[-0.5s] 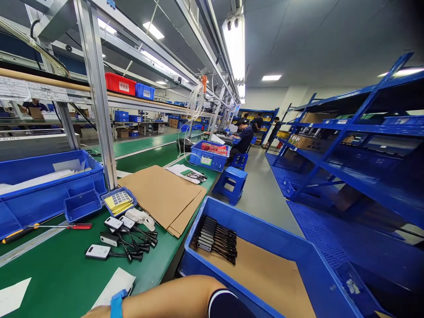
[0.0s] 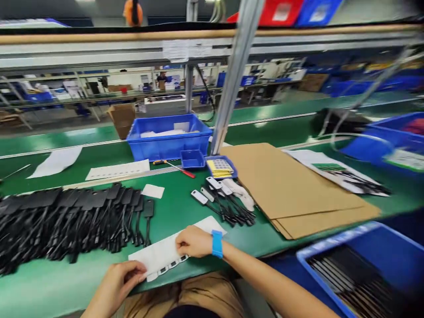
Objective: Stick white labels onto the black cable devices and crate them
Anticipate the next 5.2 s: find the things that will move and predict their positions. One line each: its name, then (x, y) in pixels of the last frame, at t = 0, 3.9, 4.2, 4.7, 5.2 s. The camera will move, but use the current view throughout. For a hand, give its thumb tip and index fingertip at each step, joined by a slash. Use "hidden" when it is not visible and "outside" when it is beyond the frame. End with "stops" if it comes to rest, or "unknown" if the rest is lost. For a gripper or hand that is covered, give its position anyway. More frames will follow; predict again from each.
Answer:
white label backing sheet: (174, 251) (142, 180) stops
black cable device: hidden hidden (164, 198) (169, 214) (172, 216)
white label: hidden (179, 172) (182, 182) (173, 203) (172, 207)
right hand: (180, 251)/(180, 254) (178, 175)/(182, 169) (187, 174)/(187, 177) (174, 194)/(176, 195) (172, 199)/(175, 200)

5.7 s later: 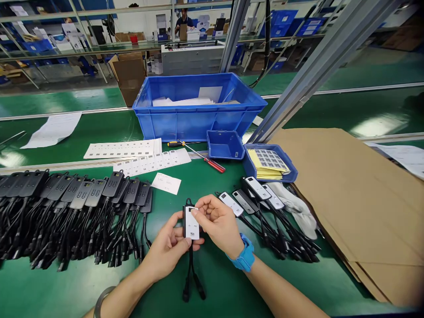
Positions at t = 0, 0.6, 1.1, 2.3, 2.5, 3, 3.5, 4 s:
white label backing sheet: (152, 163) (152, 163) (152, 163) (152, 163) (152, 163) (152, 163) (148, 172) (155, 168)
white label: (192, 223) (193, 223) (183, 219) hidden hidden hidden hidden hidden
white label: hidden hidden hidden hidden hidden hidden (173, 165) (187, 184)
left hand: (196, 236)/(192, 215) (196, 236)/(196, 218) (177, 215)/(186, 207) (167, 198)/(168, 184) (169, 183)/(161, 169) (169, 187)/(162, 177) (170, 187)/(163, 180) (116, 190)/(108, 185)
right hand: (192, 210)/(196, 211) (194, 209)/(195, 210) (177, 234)/(181, 197) (173, 160)/(172, 155) (166, 153)/(168, 148) (170, 159)/(171, 156) (176, 159)/(177, 162) (203, 181)/(202, 183)

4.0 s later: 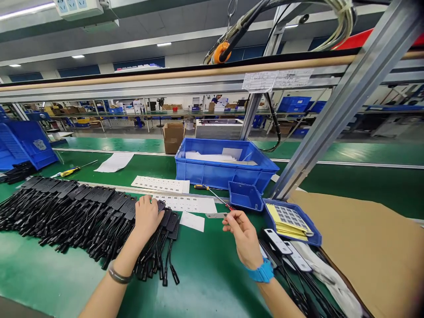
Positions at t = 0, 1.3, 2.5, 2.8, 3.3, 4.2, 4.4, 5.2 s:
black cable device: hidden (212, 262) (215, 264) (214, 262) (206, 254) (269, 247) stops
white label: (215, 216) (214, 248) (216, 250) (213, 249) (205, 243) (264, 236) stops
left hand: (161, 208)/(156, 204) (217, 261)/(213, 237) (218, 259)/(215, 238) (210, 242)/(215, 237) (207, 237)/(207, 230) (192, 220)/(194, 212) (190, 214)/(190, 212) (182, 214)/(185, 204)
right hand: (229, 215)/(228, 218) (215, 233)/(217, 237) (218, 235)/(218, 239) (212, 238)/(214, 230) (209, 241)/(205, 222) (200, 202)/(200, 198) (195, 200)/(198, 198) (216, 194)/(215, 195)

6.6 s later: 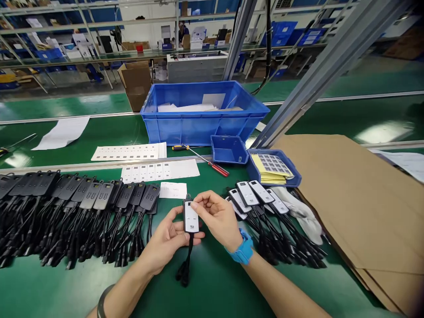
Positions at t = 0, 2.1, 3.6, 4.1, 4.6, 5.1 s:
black cable device: (191, 230) (197, 200) (270, 189) stops
black cable device: hidden hidden hidden hidden (155, 192) (182, 217)
white label: (191, 216) (194, 195) (264, 181) stops
white label: hidden hidden hidden hidden (203, 177) (212, 199)
left hand: (195, 231)/(188, 210) (180, 205)/(184, 193) unknown
right hand: (192, 204)/(195, 205) (193, 208)/(191, 182) unknown

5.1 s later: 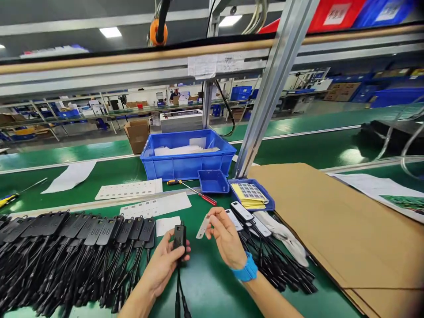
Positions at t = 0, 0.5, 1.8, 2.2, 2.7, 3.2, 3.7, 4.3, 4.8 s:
black cable device: (180, 247) (193, 260) (195, 264) (195, 263) (187, 257) (203, 232) (243, 227) stops
white label: (203, 227) (195, 242) (196, 250) (194, 251) (185, 244) (198, 223) (237, 220) stops
white label: hidden hidden hidden hidden hidden hidden hidden (157, 210) (190, 211)
left hand: (186, 242)/(183, 231) (197, 264)/(191, 239) (199, 260)/(195, 240) (194, 255)/(193, 241) (184, 242)/(185, 234) (184, 237)/(188, 225) (186, 225)/(179, 210) (187, 226)/(182, 210) (152, 238)/(154, 224)
right hand: (210, 214)/(208, 217) (196, 228)/(197, 231) (194, 236)/(196, 238) (192, 237)/(194, 226) (188, 247)/(183, 223) (202, 235)/(197, 211) (177, 208)/(173, 204) (156, 201)/(156, 202) (198, 210)/(198, 212)

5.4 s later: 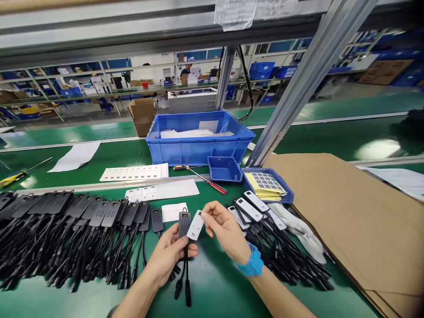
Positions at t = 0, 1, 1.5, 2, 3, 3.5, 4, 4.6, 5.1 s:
black cable device: (184, 235) (195, 248) (194, 248) (185, 245) (254, 220) stops
black cable device: (158, 227) (158, 227) (158, 227) (158, 227) (158, 227) (158, 227) (160, 226) (164, 224) (176, 237)
white label: (195, 225) (197, 234) (195, 234) (185, 232) (247, 212) stops
white label: hidden hidden hidden hidden hidden hidden (165, 187) (193, 214) (196, 227)
left hand: (191, 234)/(192, 225) (199, 245)/(196, 227) (195, 241)/(194, 228) (185, 230)/(182, 220) (185, 211)/(177, 197) (187, 211)/(183, 195) (167, 217)/(162, 206) (163, 228)/(160, 214) (184, 233)/(184, 229)
right hand: (203, 212)/(204, 215) (198, 221)/(200, 225) (194, 223)/(196, 213) (188, 229)/(182, 211) (175, 192)/(172, 188) (148, 187)/(149, 182) (175, 184)/(175, 187) (203, 210)/(205, 210) (201, 215)/(204, 218)

